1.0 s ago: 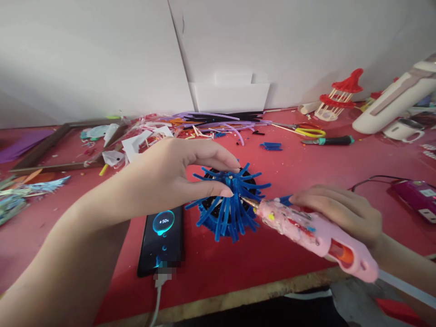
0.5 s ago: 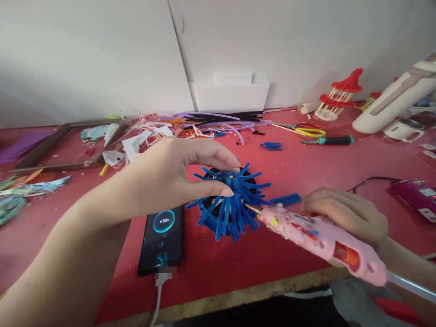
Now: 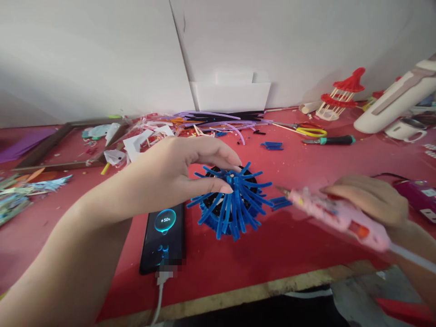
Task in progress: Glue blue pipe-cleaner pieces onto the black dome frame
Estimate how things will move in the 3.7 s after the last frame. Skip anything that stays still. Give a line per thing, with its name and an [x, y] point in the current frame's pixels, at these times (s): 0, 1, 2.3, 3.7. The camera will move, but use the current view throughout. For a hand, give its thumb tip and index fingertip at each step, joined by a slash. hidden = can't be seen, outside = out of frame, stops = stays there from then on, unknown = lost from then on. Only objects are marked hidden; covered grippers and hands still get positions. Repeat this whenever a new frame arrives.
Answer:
pink hot glue gun: [337, 218] [347, 170] stops
short blue pipe-cleaner piece: hidden [269, 180] [272, 176] [265, 133]
left hand: [230, 187]/[235, 168] [224, 190]/[233, 168] [249, 170]/[259, 177] [229, 158]/[236, 149]
right hand: [333, 202]/[322, 193] [276, 176]/[275, 185] [260, 187]/[278, 204] [249, 142]/[254, 133]

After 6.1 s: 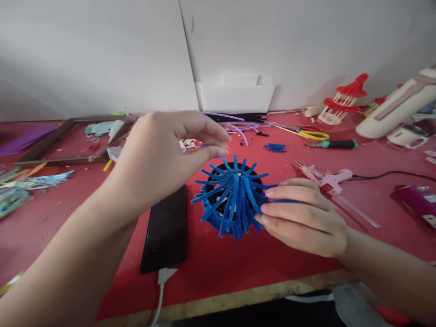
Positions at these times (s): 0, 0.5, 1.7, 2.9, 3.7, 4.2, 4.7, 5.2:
pink hot glue gun: [327, 180] [327, 180] [327, 180] [327, 180] [327, 180] [324, 181] [327, 195] [333, 232]
black dome frame with blue pipe-cleaner spokes: [233, 196] [236, 197] [238, 197] [241, 199] [246, 201] stops
left hand: [222, 147]/[226, 143] [218, 180]/[233, 153] [232, 190]/[233, 161] [232, 186]/[241, 169] [247, 194]/[245, 163] [251, 196]/[247, 155] [252, 194]/[246, 157] [248, 195]/[243, 158]
right hand: [264, 214]/[266, 228] [262, 218]/[263, 226] [258, 210]/[261, 220] [265, 211]/[250, 192] [333, 156]/[337, 129] [340, 174]/[324, 172] unknown

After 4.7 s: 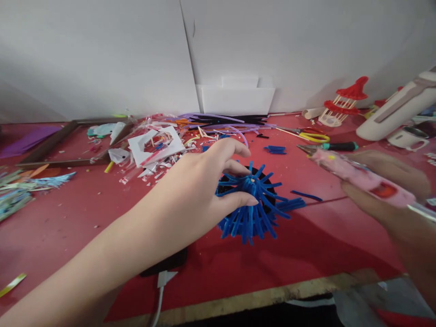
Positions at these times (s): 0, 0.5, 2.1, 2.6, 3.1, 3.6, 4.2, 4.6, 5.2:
pink hot glue gun: [328, 198] [334, 235] [344, 249] [353, 255] [370, 231] [335, 185] hidden hidden hidden
short blue pipe-cleaner piece: [307, 194] [307, 194] [307, 194] [307, 194] [307, 194] [307, 194] [306, 156] [283, 143] [314, 179]
left hand: [253, 197]/[247, 160] [250, 198]/[244, 161] [253, 200]/[249, 168] [253, 200]/[249, 168] [251, 200]/[250, 167] [261, 199]/[248, 168] [261, 175]/[271, 136] [227, 141]/[236, 139] [241, 165]/[255, 173]

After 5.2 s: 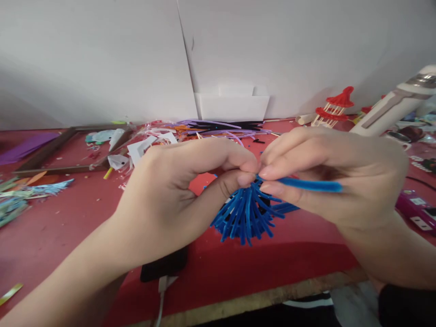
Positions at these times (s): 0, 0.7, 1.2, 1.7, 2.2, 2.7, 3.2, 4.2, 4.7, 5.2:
pink hot glue gun: hidden hidden [324, 183] [324, 183] [324, 183] [324, 183] [324, 183] [324, 183] [325, 189] [347, 222]
black dome frame with blue pipe-cleaner spokes: [245, 207] [245, 207] [245, 207] [246, 202] [251, 200] [255, 201] [255, 201] [249, 202] [248, 204] [251, 200]
short blue pipe-cleaner piece: [300, 183] [261, 201] [289, 120] [264, 208] [262, 208] hidden hidden hidden hidden hidden
left hand: [238, 171]/[250, 179] [214, 175]/[235, 194] [203, 135]/[204, 142] [214, 178]/[246, 163] [250, 189]/[254, 172] [249, 193]/[256, 176] [249, 190]/[254, 173] [235, 203]/[227, 179] [238, 203]/[230, 182] [245, 194]/[236, 168]
right hand: [259, 191]/[263, 192] [282, 205]/[285, 217] [318, 136]/[308, 132] [289, 229]/[282, 239] [279, 218]/[271, 224] [277, 215]/[270, 221] [275, 218]/[269, 221] [332, 177]/[326, 156] [331, 182]/[319, 178] [317, 207]/[314, 192]

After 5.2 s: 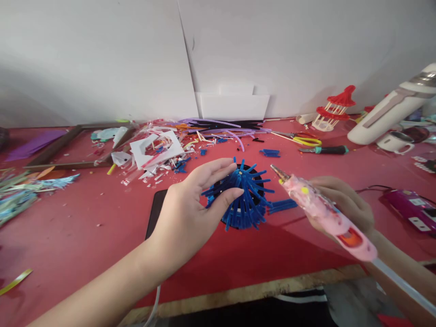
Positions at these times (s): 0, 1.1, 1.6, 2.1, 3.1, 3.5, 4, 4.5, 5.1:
pink hot glue gun: [324, 214] [301, 214] [305, 220] [321, 238] [351, 266] [319, 194] [321, 189] stops
short blue pipe-cleaner piece: hidden hidden hidden hidden hidden hidden hidden [274, 198] [322, 220]
left hand: [237, 190]/[230, 166] [237, 184]/[230, 164] [238, 185]/[230, 165] [238, 184]/[230, 163] [240, 184]/[230, 162] [249, 186]/[234, 158] [246, 181]/[230, 148] [255, 194]/[222, 131] [275, 221]/[301, 229]
right hand: [309, 205]/[305, 189] [294, 208]/[295, 206] [301, 212]/[298, 208] [316, 227]/[308, 221] [342, 228]/[326, 224] [335, 187]/[315, 184] [275, 203]/[274, 200] [279, 195]/[273, 197] [299, 218]/[297, 222]

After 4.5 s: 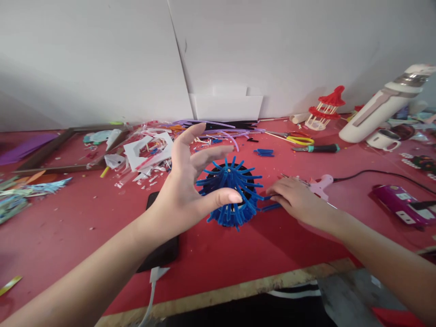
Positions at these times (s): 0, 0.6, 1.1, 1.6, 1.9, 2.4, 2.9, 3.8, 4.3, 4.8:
short blue pipe-cleaner piece: [268, 197] [306, 215] [291, 267] [290, 269] [279, 272] [254, 205] [240, 195] hidden hidden hidden
left hand: [245, 192]/[212, 132] [263, 218]/[285, 224] [232, 267]/[250, 290] [230, 248]/[248, 273] [233, 242]/[239, 271] [226, 192]/[236, 183] [220, 187]/[216, 164] [230, 182]/[223, 165] stops
right hand: [273, 194]/[267, 196] [287, 215]/[284, 218] [254, 288]/[258, 278] [281, 298]/[276, 283] [286, 294]/[286, 280] [269, 226]/[279, 227] [253, 215]/[250, 220] [248, 213]/[242, 213] stops

